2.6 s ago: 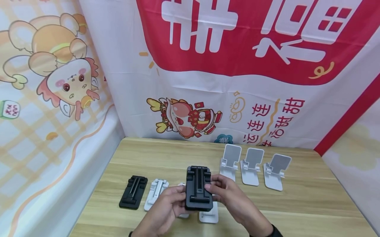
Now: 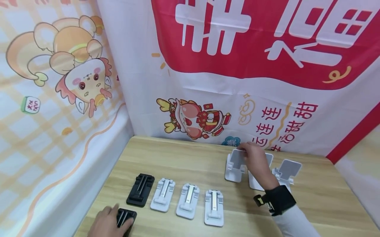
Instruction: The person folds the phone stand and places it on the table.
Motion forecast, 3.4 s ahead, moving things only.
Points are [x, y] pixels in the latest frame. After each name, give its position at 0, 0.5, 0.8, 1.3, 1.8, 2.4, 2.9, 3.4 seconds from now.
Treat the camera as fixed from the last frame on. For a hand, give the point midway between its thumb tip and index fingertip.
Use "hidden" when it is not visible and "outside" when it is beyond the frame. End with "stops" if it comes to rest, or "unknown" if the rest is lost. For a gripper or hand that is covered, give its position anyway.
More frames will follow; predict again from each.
white folding phone stand: [236, 165] [222, 185] [220, 196] [219, 192] [220, 196] [211, 196] [203, 184] [203, 186]
right hand: [238, 150] [226, 161] [221, 171] [216, 176] [215, 176] [214, 180] [199, 200] [208, 183]

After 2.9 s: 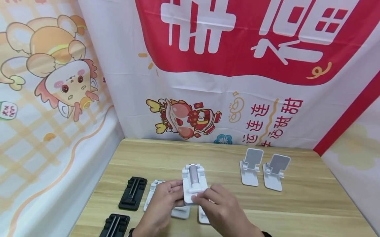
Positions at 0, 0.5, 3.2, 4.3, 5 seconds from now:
white folding phone stand: [195, 184] [195, 186] [148, 226] [139, 228] [139, 228]
white folding phone stand: [251, 167] [251, 167] [245, 170] [213, 193] [214, 198]
left hand: [184, 184] [184, 186] [151, 220] [199, 196] [200, 195]
right hand: [192, 200] [201, 182] [244, 152] [207, 172] [207, 177]

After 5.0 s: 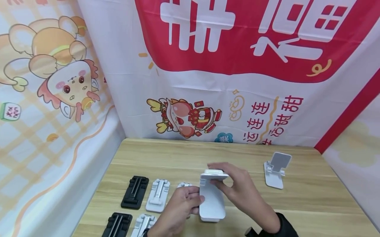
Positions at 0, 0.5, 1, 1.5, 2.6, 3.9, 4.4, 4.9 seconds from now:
white folding phone stand: [213, 194] [200, 183] [198, 182] [202, 188] [199, 188] [175, 228] [178, 230] [178, 230]
white folding phone stand: [276, 170] [276, 170] [276, 170] [276, 170] [276, 170] [272, 170] [252, 168] [216, 196]
left hand: [201, 193] [192, 185] [186, 181] [189, 183] [195, 192] [165, 236] [186, 197] [207, 199]
right hand: [208, 175] [200, 194] [201, 183] [206, 181] [201, 192] [276, 155] [257, 152] [217, 174]

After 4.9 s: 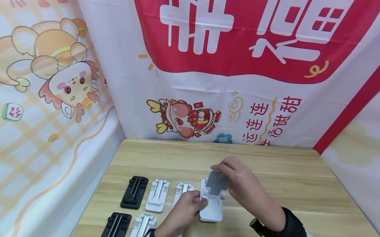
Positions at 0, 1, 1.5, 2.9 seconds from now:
white folding phone stand: [213, 194] [210, 194] [201, 194] [199, 189]
left hand: [206, 199] [204, 197] [195, 194] [189, 185]
right hand: [216, 174] [207, 177] [204, 180] [202, 187]

